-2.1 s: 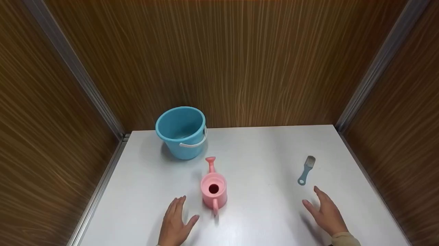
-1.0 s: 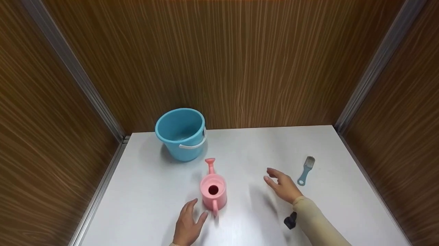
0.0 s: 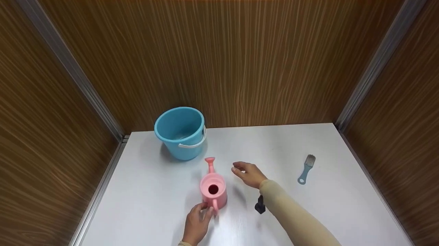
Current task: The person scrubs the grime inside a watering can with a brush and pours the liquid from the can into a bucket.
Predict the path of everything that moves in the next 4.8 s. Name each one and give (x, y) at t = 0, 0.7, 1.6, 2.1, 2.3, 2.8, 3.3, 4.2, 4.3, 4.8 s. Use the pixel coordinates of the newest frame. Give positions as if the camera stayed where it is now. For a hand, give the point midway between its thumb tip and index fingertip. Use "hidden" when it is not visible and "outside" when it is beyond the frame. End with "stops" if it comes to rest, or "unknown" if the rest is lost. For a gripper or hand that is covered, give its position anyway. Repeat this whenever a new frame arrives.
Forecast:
pink watering can: (213, 190) (213, 190) (213, 190) (216, 186) (217, 185) (220, 184) (223, 183) (228, 180) stops
left hand: (214, 202) (221, 205) (221, 209) (217, 203) (216, 200) (215, 195) (216, 189) (219, 180) stops
right hand: (236, 165) (218, 171) (219, 172) (222, 168) (224, 168) (230, 167) (234, 168) (240, 169) stops

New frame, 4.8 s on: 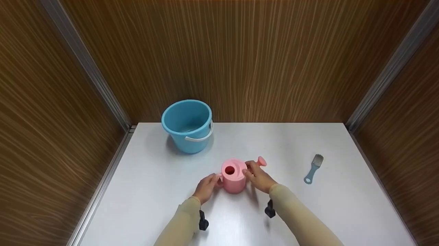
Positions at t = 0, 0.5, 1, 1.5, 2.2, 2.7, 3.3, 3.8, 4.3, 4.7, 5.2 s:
right hand: (246, 166) (248, 169) (249, 170) (251, 170) (251, 170) (255, 172) (280, 166) (301, 160) (316, 164) (320, 169) (316, 176)

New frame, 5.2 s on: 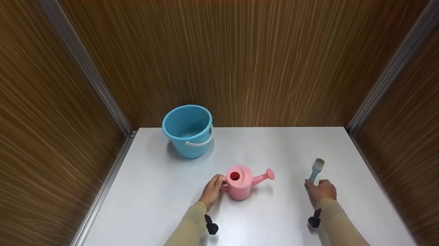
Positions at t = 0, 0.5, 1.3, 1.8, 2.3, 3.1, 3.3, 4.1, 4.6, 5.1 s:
blue-handled scrub brush: (315, 173) (315, 173) (312, 172) (312, 172) (311, 171) (310, 172) (311, 173) (311, 165) (308, 159) (303, 155)
right hand: (317, 180) (315, 182) (316, 184) (316, 185) (318, 186) (320, 184) (322, 182) (327, 170) (326, 165) (322, 161)

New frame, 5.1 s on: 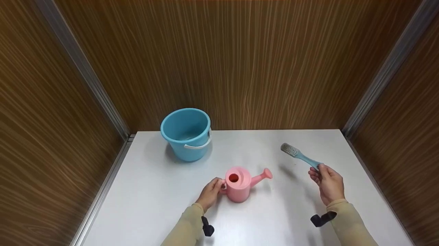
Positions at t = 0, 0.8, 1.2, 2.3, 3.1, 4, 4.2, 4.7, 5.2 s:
blue-handled scrub brush: (300, 156) (292, 152) (282, 155) (255, 166) (247, 170) (245, 170) (242, 168) (238, 167) (237, 167)
right hand: (319, 163) (313, 159) (304, 158) (275, 165) (265, 165) (257, 161) (253, 159) (244, 156) (244, 156)

